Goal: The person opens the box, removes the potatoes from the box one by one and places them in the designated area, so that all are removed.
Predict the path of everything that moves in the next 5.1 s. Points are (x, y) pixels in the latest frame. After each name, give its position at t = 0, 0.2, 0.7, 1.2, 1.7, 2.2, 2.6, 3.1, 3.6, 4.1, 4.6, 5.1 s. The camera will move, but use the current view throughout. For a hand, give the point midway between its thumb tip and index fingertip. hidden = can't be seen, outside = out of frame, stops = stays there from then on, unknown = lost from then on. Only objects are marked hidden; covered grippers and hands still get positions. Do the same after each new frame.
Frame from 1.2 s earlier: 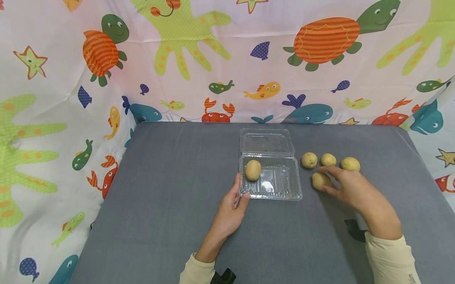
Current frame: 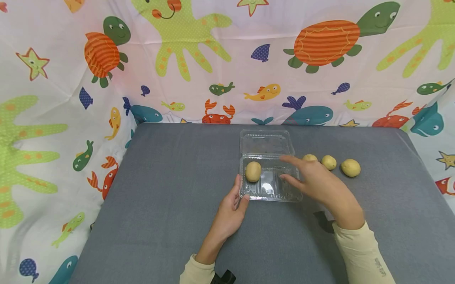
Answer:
oval yellow potato: (253, 171) (253, 171) (253, 171) (253, 171) (252, 172) (252, 174) (252, 175) (253, 177) (253, 177) (254, 178) (255, 178) (261, 177)
right hand: (282, 168) (273, 170) (261, 172) (255, 172) (251, 174) (251, 173) (251, 175) (252, 176) (252, 177) (253, 178) (254, 178) (260, 178)

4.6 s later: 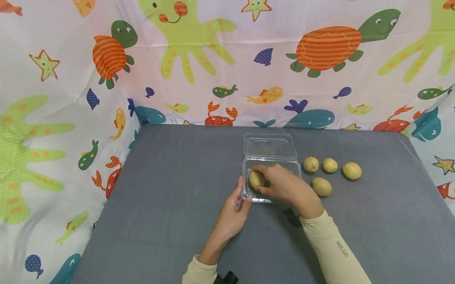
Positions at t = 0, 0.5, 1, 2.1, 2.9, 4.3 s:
oval yellow potato: (257, 180) (262, 179) (269, 174) (289, 166) (304, 162) (335, 172)
right hand: (256, 180) (261, 179) (268, 174) (289, 167) (302, 163) (333, 172)

